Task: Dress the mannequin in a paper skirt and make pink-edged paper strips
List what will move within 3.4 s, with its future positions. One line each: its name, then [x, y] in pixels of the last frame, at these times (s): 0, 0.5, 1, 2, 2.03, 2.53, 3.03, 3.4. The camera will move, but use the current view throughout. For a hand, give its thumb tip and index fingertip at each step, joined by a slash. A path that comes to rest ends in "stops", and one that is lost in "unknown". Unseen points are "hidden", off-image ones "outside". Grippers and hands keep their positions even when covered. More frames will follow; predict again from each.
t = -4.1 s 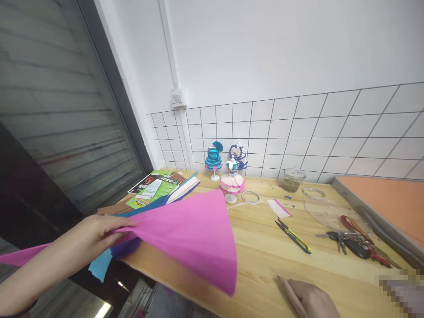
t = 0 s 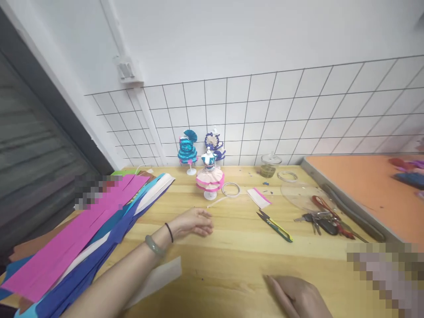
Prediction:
short pale pink paper strip: [154, 280] [154, 280] [157, 279] [204, 278] [207, 278] [235, 261] [240, 263] [235, 263]
left hand: [213, 221]/[211, 218] [147, 281]/[153, 262] [193, 308]/[188, 265] [196, 281]/[195, 252] [205, 285]/[204, 253] [240, 271]/[240, 258] [242, 270]/[239, 261] [234, 268]/[224, 266]

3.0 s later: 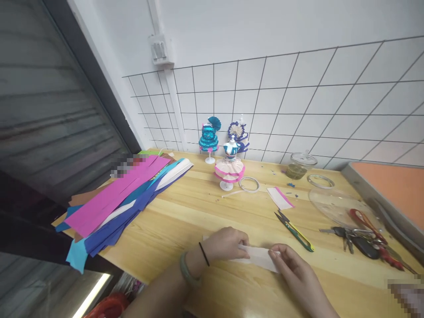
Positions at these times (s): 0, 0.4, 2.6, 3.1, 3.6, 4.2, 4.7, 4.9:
wide magenta paper strip: [119, 192] [119, 192] hidden [64, 149] [104, 186] [232, 242] [218, 213] [213, 209]
short pale pink paper strip: [248, 254] [244, 253] [236, 250] stops
left hand: [249, 260]/[247, 252] [242, 257]/[232, 252] unknown

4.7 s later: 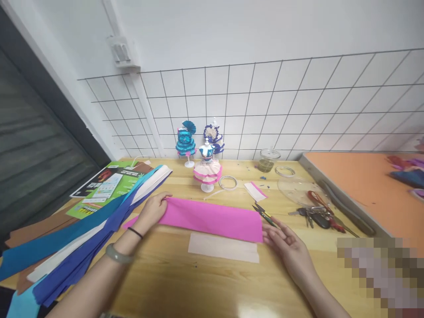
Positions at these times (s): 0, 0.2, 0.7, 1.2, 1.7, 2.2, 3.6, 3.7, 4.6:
wide magenta paper strip: [202, 217] [197, 213] [189, 214] stops
short pale pink paper strip: [223, 247] [223, 247] [222, 248] [224, 251] [228, 234] [230, 235] [229, 236] stops
left hand: [164, 201]/[172, 195] [163, 202]/[169, 195] [204, 242]/[204, 227] [205, 243]/[203, 242] [206, 224]/[207, 216] [208, 228]/[207, 213] [205, 226]/[204, 216] [205, 225]/[204, 216] [201, 224]/[203, 218]
right hand: [270, 231]/[271, 219] [267, 231]/[266, 224] [247, 256]/[243, 239] [250, 249]/[248, 251] [257, 239]/[253, 232] [259, 238]/[259, 228] [257, 239]/[256, 230] stops

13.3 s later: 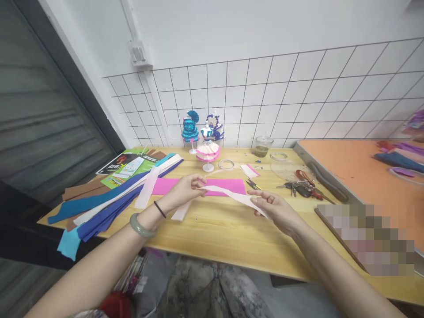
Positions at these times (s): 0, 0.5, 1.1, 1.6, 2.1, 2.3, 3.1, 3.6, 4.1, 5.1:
short pale pink paper strip: [147, 188] [147, 188] [147, 188] [148, 187] [148, 183] [154, 178] [169, 163] hidden hidden hidden
long pale pink paper strip: [222, 191] [220, 206] [217, 212] stops
left hand: [207, 190]/[206, 185] [186, 203]/[196, 199] [166, 207]/[177, 197] [143, 195]/[139, 190] [139, 193]/[141, 191] [142, 186]/[144, 186] [165, 168]/[166, 164] [169, 170]/[170, 165] [166, 167]/[164, 161] [206, 219]/[209, 201]
right hand: [250, 198]/[247, 194] [256, 208]/[256, 201] [257, 209]/[255, 205] [260, 206]/[260, 203] [260, 209]/[258, 203] [260, 209]/[257, 204] [258, 211]/[255, 208] stops

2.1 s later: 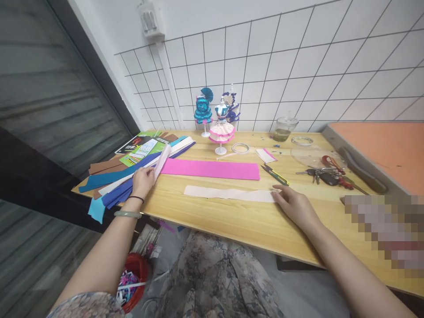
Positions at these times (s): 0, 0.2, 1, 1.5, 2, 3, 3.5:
short pale pink paper strip: [161, 162] [166, 156] [181, 144] hidden hidden hidden hidden
left hand: [153, 171]/[154, 169] [155, 165]/[157, 164] [177, 150]/[178, 145] [181, 151]/[181, 147] [178, 149]/[176, 142] [216, 198]/[221, 182] [221, 217]/[221, 195]
right hand: [275, 194]/[273, 188] [275, 194]/[272, 188] [272, 195]/[269, 193] [271, 197]/[269, 195] [271, 196]/[269, 196] [272, 194]/[268, 194] [275, 195]/[273, 190]

